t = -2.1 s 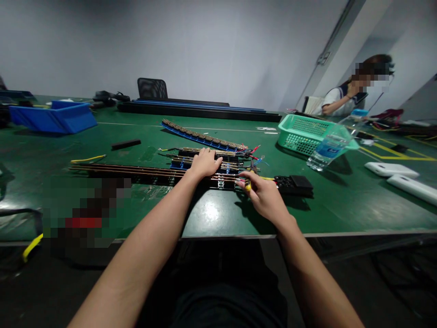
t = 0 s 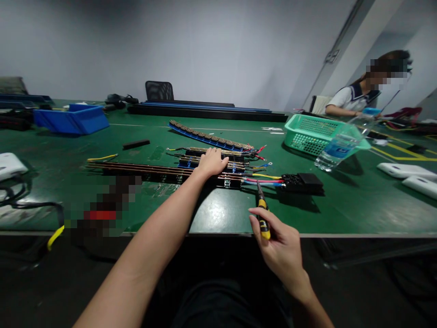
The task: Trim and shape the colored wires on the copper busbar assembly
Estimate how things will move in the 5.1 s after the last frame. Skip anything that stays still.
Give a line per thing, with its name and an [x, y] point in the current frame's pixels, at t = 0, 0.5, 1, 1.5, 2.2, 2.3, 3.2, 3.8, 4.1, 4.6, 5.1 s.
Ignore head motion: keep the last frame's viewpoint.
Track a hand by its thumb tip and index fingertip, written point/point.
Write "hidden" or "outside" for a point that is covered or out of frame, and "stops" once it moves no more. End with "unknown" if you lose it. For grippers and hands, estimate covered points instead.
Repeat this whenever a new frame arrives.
yellow and black handled pliers: [262, 210] [266, 210] [280, 205] [288, 196] [263, 178] [260, 182] [268, 181] [271, 183] [278, 184] [274, 185] [274, 186]
right hand: [251, 219]/[248, 214] [255, 216]/[255, 211] [294, 203]/[283, 204] [299, 204]/[288, 192] [257, 176]/[254, 172] [250, 180]/[249, 175] [265, 179]/[261, 173] [273, 179]/[268, 174] [291, 175]/[280, 174] [280, 180]/[274, 176] [278, 183]/[272, 176]

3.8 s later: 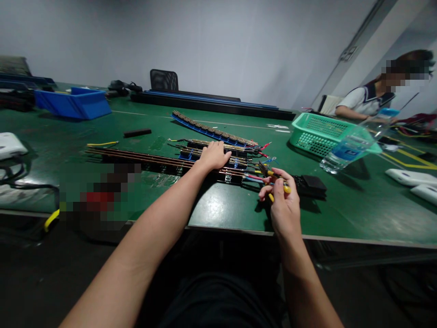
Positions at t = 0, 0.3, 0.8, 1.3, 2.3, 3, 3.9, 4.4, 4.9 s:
yellow and black handled pliers: [274, 180] [281, 182] [278, 183] [277, 184] [279, 212] [280, 200] [278, 196] [266, 207] [296, 200]
right hand: [277, 177]/[271, 171] [297, 174]/[284, 172] [285, 178]/[278, 174] [282, 181]/[275, 174] [284, 216]/[277, 202] [285, 209]/[280, 194] [269, 185]/[271, 198] [251, 212]/[249, 206] [287, 203]/[281, 191]

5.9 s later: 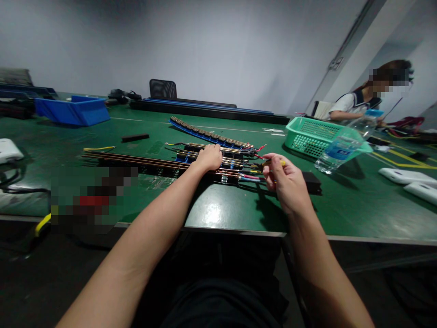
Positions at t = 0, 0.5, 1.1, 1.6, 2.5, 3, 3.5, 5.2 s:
yellow and black handled pliers: [272, 165] [284, 162] [280, 160] [279, 162] [280, 140] [270, 143] [255, 147] hidden
right hand: [270, 155]/[264, 160] [285, 149]/[279, 154] [279, 136]/[275, 144] [280, 135]/[275, 147] [289, 113]/[282, 126] [271, 122]/[267, 135] [249, 146]/[249, 148] unknown

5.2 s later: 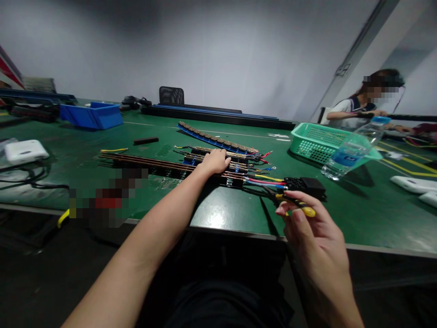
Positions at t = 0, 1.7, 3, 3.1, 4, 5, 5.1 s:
yellow and black handled pliers: hidden [277, 188] [285, 177] [297, 169] [283, 163] [274, 165] [277, 164]

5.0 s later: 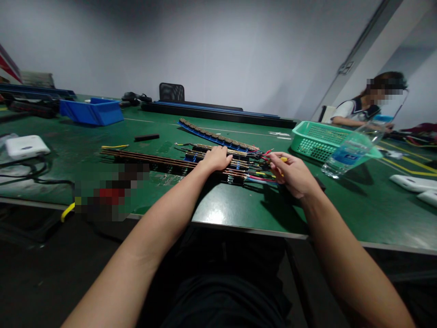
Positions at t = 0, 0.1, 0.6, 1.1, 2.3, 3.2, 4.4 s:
yellow and black handled pliers: [276, 162] [279, 162] [291, 148] [278, 138] [276, 137] [262, 144] [289, 195]
right hand: [270, 153]/[269, 158] [284, 142]/[278, 152] [301, 131]/[295, 136] [292, 111]/[281, 124] [295, 117]/[277, 129] [258, 137]/[253, 146] [331, 198]/[296, 186]

